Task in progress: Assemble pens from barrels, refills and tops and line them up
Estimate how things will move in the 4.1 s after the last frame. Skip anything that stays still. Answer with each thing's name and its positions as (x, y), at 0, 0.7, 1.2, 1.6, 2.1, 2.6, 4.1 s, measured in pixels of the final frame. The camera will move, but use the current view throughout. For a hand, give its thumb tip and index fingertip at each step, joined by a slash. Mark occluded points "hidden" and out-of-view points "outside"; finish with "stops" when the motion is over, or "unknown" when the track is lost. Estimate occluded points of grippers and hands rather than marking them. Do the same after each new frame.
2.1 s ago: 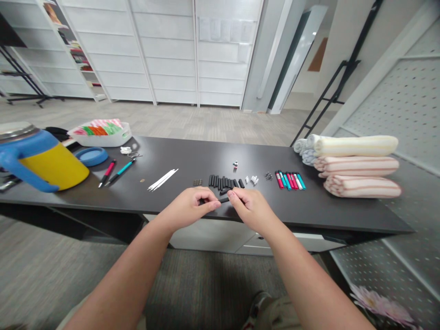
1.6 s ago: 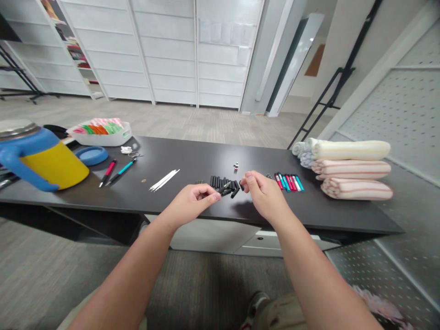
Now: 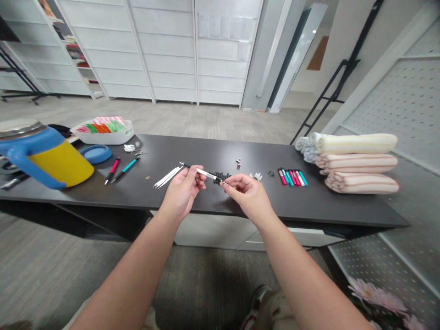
right hand: (223, 186)/(225, 184) (224, 187)/(224, 184) (224, 186)/(226, 185) (224, 187)/(223, 186) (226, 186)/(225, 189) (226, 187)/(226, 193) (227, 185)/(227, 192)

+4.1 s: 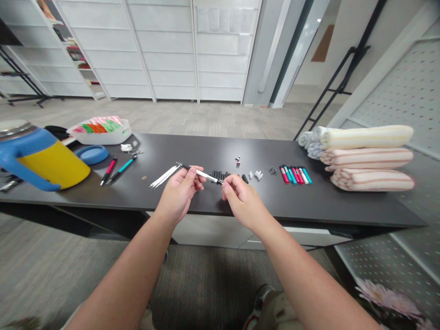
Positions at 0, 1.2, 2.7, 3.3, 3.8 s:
right hand: (224, 185)/(225, 192) (225, 185)/(225, 199) (219, 192)/(221, 203) stops

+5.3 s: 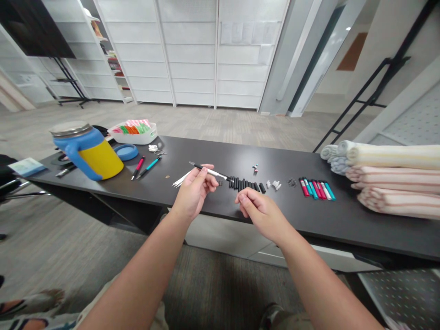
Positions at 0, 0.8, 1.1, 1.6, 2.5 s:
white pen with black grip: (211, 171) (154, 162) stops
left hand: (207, 168)/(211, 168) (155, 171)/(152, 164) (153, 173)/(149, 173) (170, 176)/(167, 180) (180, 180)/(176, 184)
right hand: (240, 196)/(237, 205) (238, 200)/(236, 209) (238, 202)/(236, 208) (267, 179)/(265, 185) (304, 191)/(313, 199)

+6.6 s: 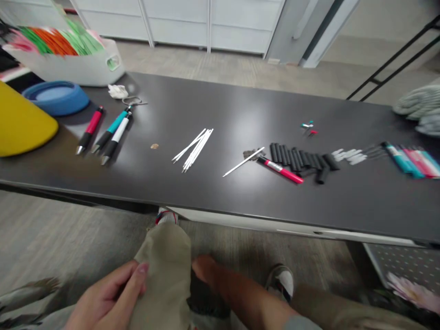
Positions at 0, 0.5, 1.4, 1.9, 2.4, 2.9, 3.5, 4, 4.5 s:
red pen barrel: (282, 171) (282, 171) (285, 169) (274, 168) (289, 149) (275, 127) (275, 160) (271, 154) (273, 157)
right hand: (190, 278)/(189, 271) (251, 290)/(247, 286) (368, 180)/(362, 179) (371, 180)/(366, 180) (371, 182)/(363, 181) (371, 183)/(361, 181) (340, 187)/(333, 188) (332, 180)/(340, 183) (344, 183)/(335, 183)

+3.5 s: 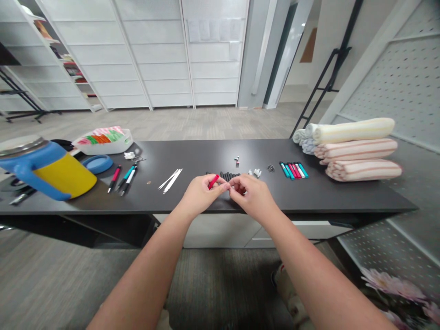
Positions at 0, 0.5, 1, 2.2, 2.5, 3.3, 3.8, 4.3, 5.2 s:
red pen barrel: (213, 182) (210, 179) (212, 181) (228, 185) (226, 183) (191, 181) (216, 184) (220, 179) (226, 187)
white ink refill: (196, 185) (196, 185) (196, 185) (196, 185) (196, 185) (201, 180) (235, 180) (242, 172) (252, 166)
left hand: (229, 186)/(224, 189) (225, 181)/(224, 185) (226, 183)/(225, 186) (231, 188)/(229, 196) (229, 187)/(228, 194) (196, 182)/(192, 188) (230, 186)/(227, 192) (223, 180)/(226, 189) (229, 191)/(235, 191)
right hand: (233, 189)/(230, 190) (231, 187)/(235, 188) (233, 187)/(231, 188) (237, 179)/(240, 180) (233, 185)/(230, 184) (241, 178)/(237, 185) (233, 186)/(228, 186) (246, 178)/(238, 169) (251, 180)/(246, 165)

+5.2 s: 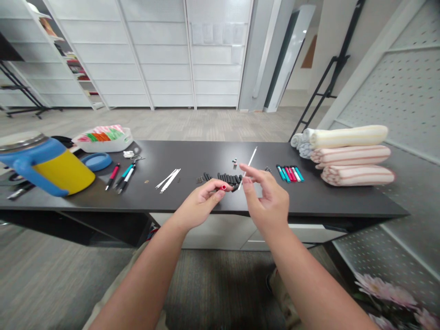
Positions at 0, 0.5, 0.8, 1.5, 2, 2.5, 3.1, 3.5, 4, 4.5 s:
red pen barrel: (223, 188) (224, 192) (224, 193) (225, 191) (225, 192) (226, 193) (215, 183) (165, 177) (172, 179) (197, 181)
white ink refill: (247, 168) (253, 167) (250, 168) (242, 180) (237, 184) (237, 185) (217, 173) (173, 168) (182, 174) (207, 175)
left hand: (225, 192)/(230, 192) (224, 194)/(233, 194) (224, 195)/(234, 194) (227, 195)/(234, 194) (227, 197)/(234, 196) (228, 199)/(234, 198) (216, 185)/(220, 188) (174, 178)/(171, 181) (177, 180)/(174, 186) (204, 184)/(202, 189)
right hand: (246, 182)/(242, 167) (249, 179)/(244, 174) (245, 181)/(243, 177) (234, 188)/(234, 187) (232, 189)/(231, 190) (234, 188)/(234, 194) (230, 189)/(230, 183) (229, 188)/(228, 190) (231, 188)/(230, 191) (226, 192)/(223, 190)

